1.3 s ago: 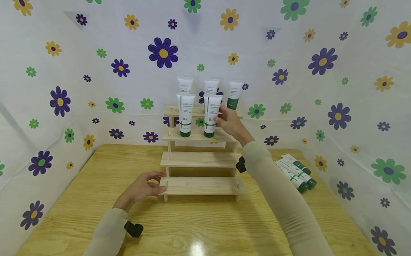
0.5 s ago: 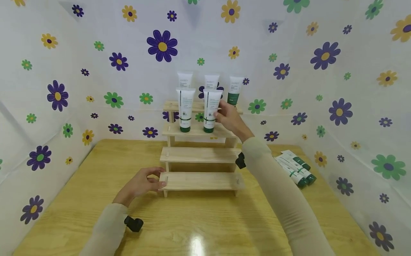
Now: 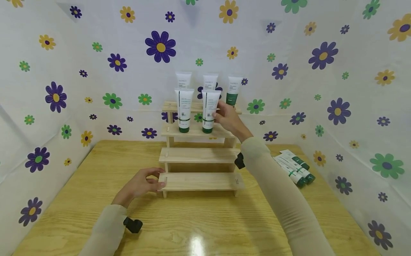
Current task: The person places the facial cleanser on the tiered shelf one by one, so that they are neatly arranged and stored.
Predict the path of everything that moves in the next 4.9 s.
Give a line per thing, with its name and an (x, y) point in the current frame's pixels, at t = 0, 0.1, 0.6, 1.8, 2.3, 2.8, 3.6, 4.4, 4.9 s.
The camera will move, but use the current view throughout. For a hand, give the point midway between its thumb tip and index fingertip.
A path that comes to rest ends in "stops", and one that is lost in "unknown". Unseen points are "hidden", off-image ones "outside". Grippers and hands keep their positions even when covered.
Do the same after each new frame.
right hand: (212, 108) (212, 108) (212, 108) (246, 124) (249, 151) (252, 159) (273, 161) (282, 168) (283, 170)

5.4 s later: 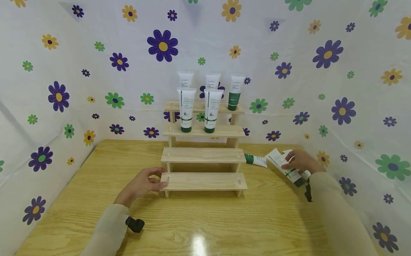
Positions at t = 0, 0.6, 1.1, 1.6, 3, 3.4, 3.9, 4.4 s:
tall white cleanser tube with green cap: (286, 167) (280, 149) (271, 130) (262, 116) (239, 110) (236, 111) stops
right hand: (283, 164) (278, 146) (270, 127) (263, 113) (242, 108) (238, 109) stops

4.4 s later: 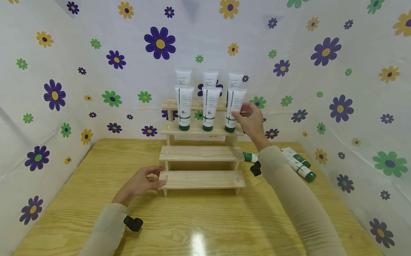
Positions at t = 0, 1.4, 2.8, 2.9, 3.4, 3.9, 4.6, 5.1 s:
short white and green cleanser tube: (252, 157) (252, 157) (259, 164) (260, 165) (259, 166) (260, 153) (254, 137) (240, 135)
right hand: (236, 109) (253, 149) (262, 156) (262, 156) (260, 162) (259, 149) (254, 134) (242, 132)

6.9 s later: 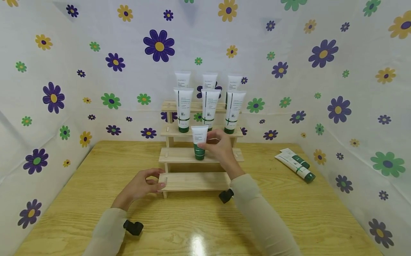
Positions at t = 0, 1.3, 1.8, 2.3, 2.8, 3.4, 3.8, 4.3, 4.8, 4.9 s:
short white and green cleanser tube: (295, 157) (295, 157) (295, 157) (295, 157) (295, 157) (293, 155) (299, 158) (300, 159) (301, 151) (300, 147)
right hand: (203, 140) (200, 141) (201, 141) (242, 138) (285, 148) (298, 159) (304, 163) (307, 165) (305, 157) (304, 155)

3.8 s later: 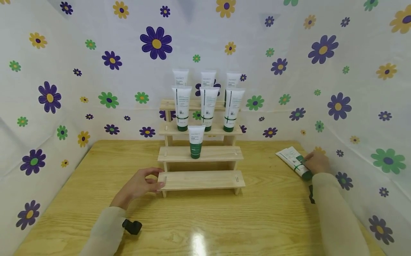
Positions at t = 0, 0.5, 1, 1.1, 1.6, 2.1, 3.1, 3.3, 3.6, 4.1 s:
short white and green cleanser tube: (299, 156) (300, 158) (301, 149) (301, 145) (292, 138) (284, 134) (262, 132) (258, 132) (251, 133) (237, 137)
right hand: (303, 160) (306, 162) (305, 155) (304, 153) (293, 144) (285, 140) (263, 139) (258, 140) (251, 140) (237, 144)

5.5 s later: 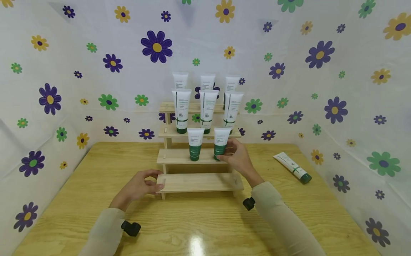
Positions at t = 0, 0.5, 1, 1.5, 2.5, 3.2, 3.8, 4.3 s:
tall white cleanser tube with green cap: (293, 168) (293, 168) (293, 168) (293, 168) (292, 167) (291, 167) (275, 156) (263, 151)
right hand: (220, 149) (220, 149) (220, 150) (236, 149) (294, 162) (292, 169) (275, 160) (264, 154)

